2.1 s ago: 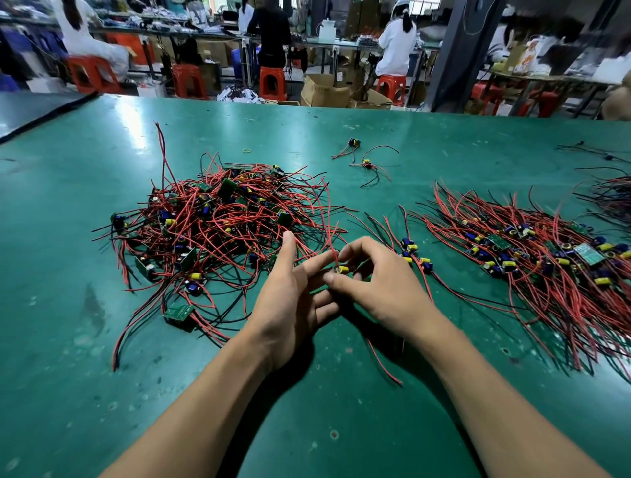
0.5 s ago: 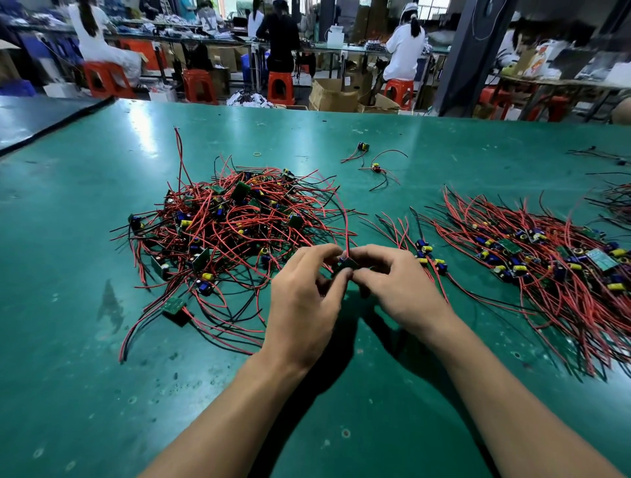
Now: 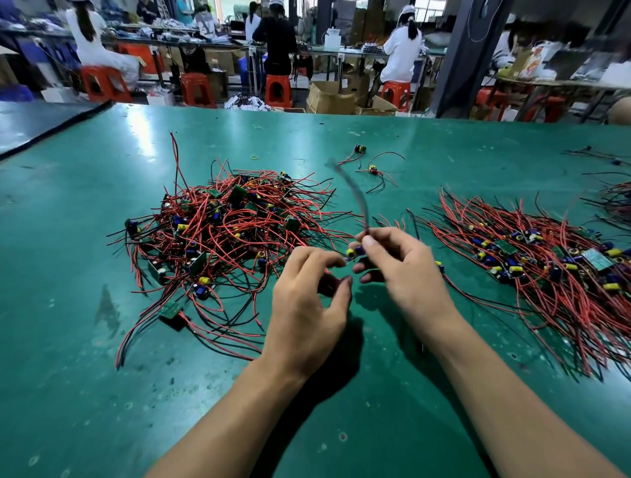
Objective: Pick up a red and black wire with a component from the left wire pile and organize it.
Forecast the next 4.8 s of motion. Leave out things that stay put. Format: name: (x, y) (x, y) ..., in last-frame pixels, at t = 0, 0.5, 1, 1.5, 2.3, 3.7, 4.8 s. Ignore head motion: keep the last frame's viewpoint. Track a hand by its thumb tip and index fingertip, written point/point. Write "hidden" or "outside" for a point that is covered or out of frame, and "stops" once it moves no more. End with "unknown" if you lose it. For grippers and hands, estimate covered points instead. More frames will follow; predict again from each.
red and black wire with small circuit board: (356, 253) (352, 269) (346, 268) (346, 279) (346, 297) (345, 318) (344, 318)
left hand: (346, 278)/(344, 268) (341, 261)/(350, 267) (348, 277)/(342, 273) (343, 288)/(358, 277) (353, 278)/(366, 285) (366, 303)/(373, 315) (366, 301)/(372, 314)
right hand: (368, 237)/(362, 238) (352, 248)/(335, 254) (352, 251)/(341, 258) (352, 254)/(343, 260) (346, 265)/(340, 270) (401, 218)/(405, 240) (394, 227)/(401, 241)

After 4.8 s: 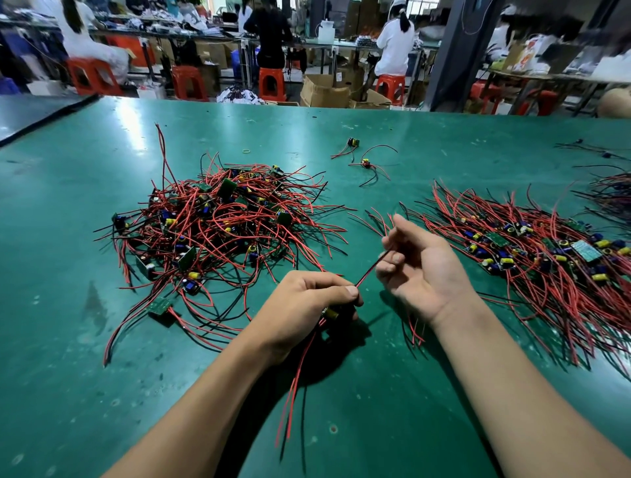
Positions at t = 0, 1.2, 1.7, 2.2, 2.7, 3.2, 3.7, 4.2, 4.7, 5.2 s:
red and black wire with small circuit board: (335, 311) (316, 256) (325, 238) (352, 284) (352, 287) (345, 299) (344, 309) (341, 314) (341, 313) (336, 287)
left hand: (357, 294)/(363, 308) (313, 251)/(313, 237) (326, 252)/(322, 231) (345, 252)/(356, 274) (348, 279)/(334, 272) (353, 273)/(352, 279) (354, 279)/(353, 291) (358, 284)/(352, 296) (355, 284)/(352, 295) (310, 243)/(340, 260)
right hand: (386, 220)/(392, 234) (329, 290)/(329, 284) (336, 241)/(327, 251) (359, 270)/(369, 274) (335, 262)/(339, 261) (337, 258)/(337, 260) (358, 233)/(357, 246) (388, 220)/(390, 236) (393, 210)/(375, 222) (342, 251)/(352, 253)

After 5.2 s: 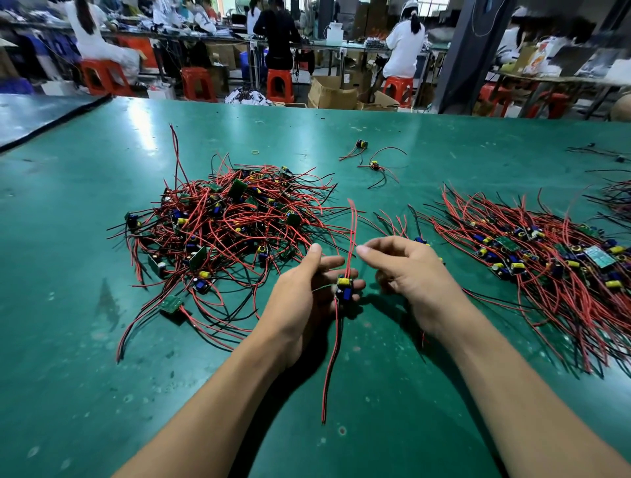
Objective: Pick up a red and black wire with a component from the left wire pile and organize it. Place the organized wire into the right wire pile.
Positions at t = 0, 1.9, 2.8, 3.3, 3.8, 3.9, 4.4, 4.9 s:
red and black wire with small circuit board: (344, 289) hidden (395, 268) stops
red and black wire with small circuit board: (172, 306) (172, 306) (326, 239) (326, 263) (344, 274) (344, 279) (341, 296) (339, 302)
left hand: (319, 245)/(349, 261) (346, 274)/(349, 260) (337, 238)/(322, 213) (324, 255)/(328, 252) (342, 279)/(344, 268) (343, 282)/(342, 270) (346, 283)/(353, 283) (346, 285)/(349, 286)
right hand: (351, 252)/(361, 255) (337, 259)/(338, 264) (327, 275)/(324, 258) (350, 250)/(339, 243) (340, 255)/(343, 251) (341, 253)/(346, 250) (339, 269)/(348, 265) (337, 260)/(351, 261)

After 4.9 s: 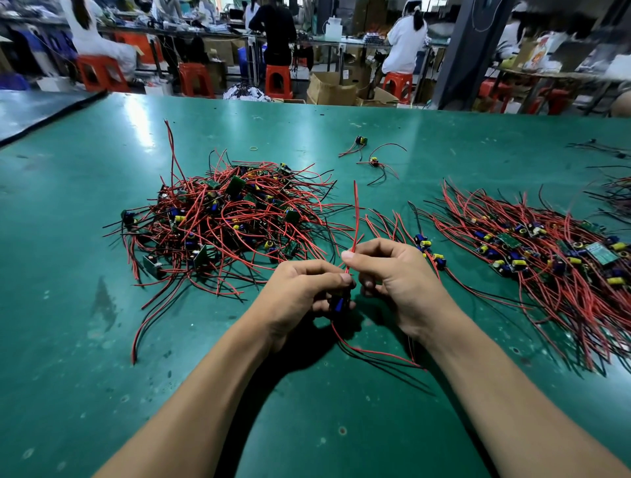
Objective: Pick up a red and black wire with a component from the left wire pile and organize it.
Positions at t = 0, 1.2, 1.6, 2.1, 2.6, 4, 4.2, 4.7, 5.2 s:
red and black wire with small circuit board: (339, 301) (336, 313) (331, 306) (331, 307) (331, 309) (339, 232) (345, 234) (365, 274) (363, 268)
left hand: (347, 282)/(350, 284) (358, 299)/(354, 303) (348, 291)/(350, 296) (348, 291)/(349, 297) (353, 294)/(354, 299) (330, 241)/(329, 231) (331, 247)/(342, 247) (369, 278)/(366, 274) (369, 285)/(348, 273)
right hand: (337, 258)/(352, 259) (390, 223)/(413, 231) (355, 238)/(358, 247) (380, 221)/(369, 238) (404, 210)/(402, 232) (355, 237)/(357, 249) (358, 238)/(357, 247) (366, 231)/(359, 252) (363, 236)/(358, 244)

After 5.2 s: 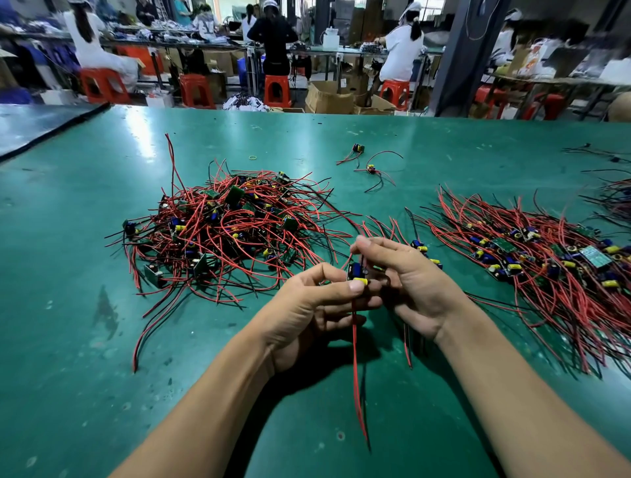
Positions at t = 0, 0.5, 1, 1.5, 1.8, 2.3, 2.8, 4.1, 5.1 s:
red and black wire with small circuit board: (358, 275) (366, 304) (342, 314) (349, 320) (350, 323) (345, 326) (344, 316) (342, 319) (364, 280)
left hand: (364, 292)/(344, 281) (369, 284)/(370, 288) (350, 289)/(354, 301) (361, 295)/(367, 307) (364, 298)/(369, 309) (365, 305)/(368, 315) (352, 290)/(359, 297) (357, 296)/(363, 302) (322, 244)/(351, 256)
right hand: (358, 244)/(353, 252) (348, 261)/(354, 268) (339, 280)/(338, 272) (359, 240)/(374, 246) (376, 229)/(385, 241) (397, 220)/(398, 231) (339, 281)/(329, 276) (401, 223)/(400, 239) (347, 279)/(365, 268)

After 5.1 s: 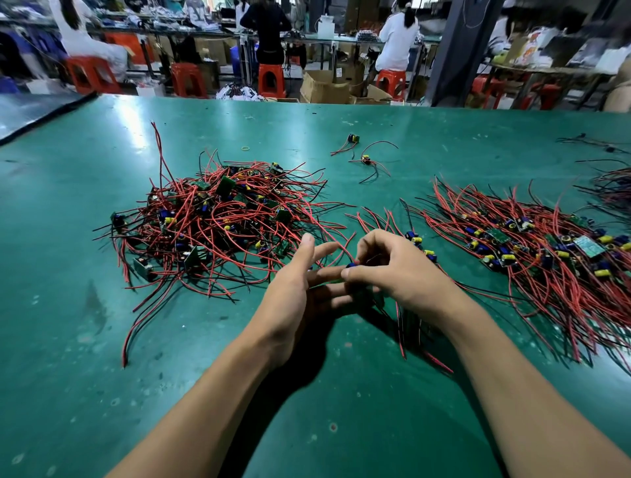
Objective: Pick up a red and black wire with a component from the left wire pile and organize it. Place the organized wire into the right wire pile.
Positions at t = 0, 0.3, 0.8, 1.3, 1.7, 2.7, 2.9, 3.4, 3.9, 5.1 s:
red and black wire with small circuit board: (359, 271) (405, 239) (371, 264) (388, 258) hidden hidden hidden hidden hidden hidden
red and black wire with small circuit board: (305, 269) (305, 269) (304, 274) (314, 254) (323, 253) (349, 265) (356, 268) (350, 276) (351, 300) (349, 306)
left hand: (316, 235)/(346, 246) (321, 265)/(323, 260) (311, 279)/(307, 255) (320, 259)/(315, 243) (328, 260)/(322, 246) (329, 245)/(342, 260) (347, 262)/(345, 262) (360, 284)/(356, 276) (353, 291)/(358, 294) (362, 284)/(360, 292)
right hand: (342, 270)/(360, 258) (380, 231)/(402, 228) (346, 262)/(350, 258) (367, 251)/(373, 257) (327, 254)/(322, 256) (337, 243)/(326, 254) (334, 241)/(330, 250) (341, 248)/(351, 253) (345, 268)/(349, 266) (354, 237)/(359, 251)

